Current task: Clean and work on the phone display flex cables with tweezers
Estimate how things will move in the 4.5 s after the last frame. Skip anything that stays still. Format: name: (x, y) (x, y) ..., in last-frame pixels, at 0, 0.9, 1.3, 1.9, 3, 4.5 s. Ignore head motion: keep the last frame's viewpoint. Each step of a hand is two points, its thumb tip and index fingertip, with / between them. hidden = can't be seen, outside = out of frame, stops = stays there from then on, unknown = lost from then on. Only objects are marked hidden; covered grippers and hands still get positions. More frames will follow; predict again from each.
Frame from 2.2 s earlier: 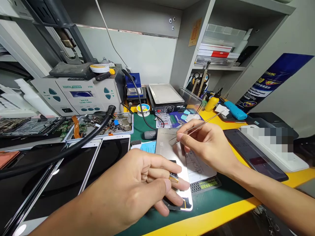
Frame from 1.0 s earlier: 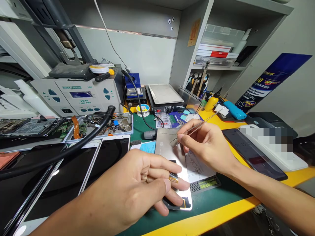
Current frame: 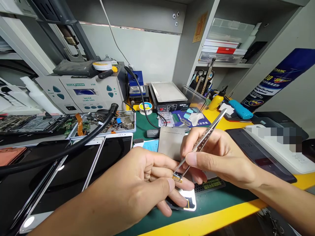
left hand: (173, 179)/(199, 186) (176, 181)/(196, 191) (179, 174)/(197, 188) (183, 181)/(195, 187) (176, 178)/(197, 190) (180, 182)/(196, 191)

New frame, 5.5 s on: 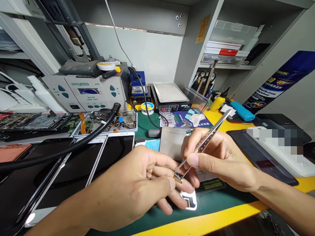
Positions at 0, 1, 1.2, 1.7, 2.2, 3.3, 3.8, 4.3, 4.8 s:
metal tweezers: (204, 142) (204, 142) (203, 142) (204, 143) (205, 145) (202, 101) (197, 117) (195, 123) (195, 123)
left hand: (178, 178)/(199, 188) (183, 183)/(199, 190) (183, 184)/(198, 194) (186, 182)/(198, 193) (179, 180)/(197, 190) (191, 186)/(189, 171) (191, 185)/(191, 173) (186, 185)/(190, 171) (190, 175)/(191, 170)
right hand: (188, 158)/(192, 157) (187, 159)/(191, 158) (188, 159)/(190, 159) (188, 162)/(191, 162) (189, 162)/(192, 161) (196, 115)/(196, 109) (201, 109)/(202, 103) (230, 79)/(232, 76) (220, 57)/(224, 56)

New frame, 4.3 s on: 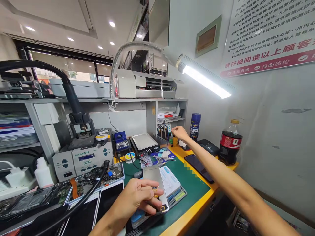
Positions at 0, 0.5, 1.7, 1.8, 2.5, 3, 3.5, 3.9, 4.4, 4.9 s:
blue double-ended brush: hidden hidden (167, 138) (167, 140) (160, 160) (160, 162) (160, 162) (163, 164) (160, 161) (162, 164)
phone display flex cable: (155, 191) (155, 191) (154, 191) (154, 190) (155, 187) hidden hidden hidden (153, 184) (153, 186)
left hand: (157, 190)/(160, 185) (157, 184)/(160, 185) (154, 187)/(158, 183) (154, 186)/(158, 182) (156, 187)/(165, 182) (157, 186)/(164, 190) (156, 188)/(163, 189) (155, 191)/(164, 185) stops
right hand: (171, 130)/(172, 128) (164, 121)/(166, 119) (157, 145)/(152, 145) (156, 150)/(152, 149) (151, 173)/(156, 176) (151, 177)/(156, 180) (151, 178)/(155, 179) (152, 181)/(155, 182) (151, 176)/(157, 178) (151, 181)/(155, 181)

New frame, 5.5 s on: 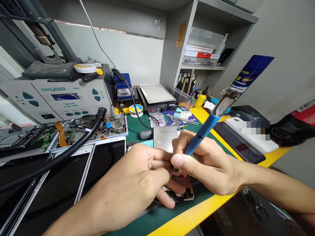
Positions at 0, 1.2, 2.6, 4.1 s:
blue double-ended brush: (202, 134) (205, 134) (195, 122) (216, 138)
left hand: (180, 169)/(197, 179) (186, 165)/(198, 179) (180, 165)/(183, 162) (182, 164)/(198, 169)
right hand: (175, 162)/(183, 166) (179, 160)/(186, 161) (187, 119)/(176, 120) (196, 142)/(205, 158)

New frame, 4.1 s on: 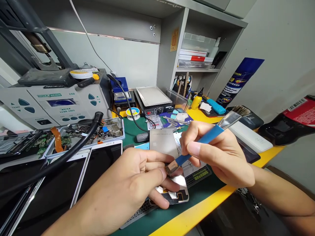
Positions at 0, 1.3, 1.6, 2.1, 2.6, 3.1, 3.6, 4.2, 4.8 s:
blue double-ended brush: (204, 140) (208, 142) (209, 142) (209, 144) (213, 145) (213, 147) (217, 146) (218, 146) (214, 147)
right hand: (186, 145)/(194, 159) (187, 145)/(196, 157) (188, 146)/(195, 158) (191, 149)/(197, 162) (192, 150)/(195, 161) (192, 154)/(189, 166) (194, 154)/(191, 165) (195, 154)/(193, 166) (194, 156)/(190, 169)

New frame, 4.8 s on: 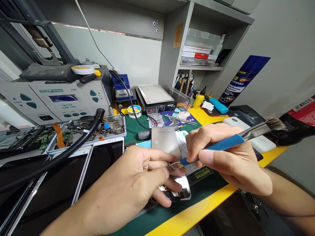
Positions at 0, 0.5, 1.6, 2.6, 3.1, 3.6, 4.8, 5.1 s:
left hand: (179, 168)/(197, 172) (178, 164)/(195, 170) (178, 168)/(194, 171) (178, 168)/(195, 165) stops

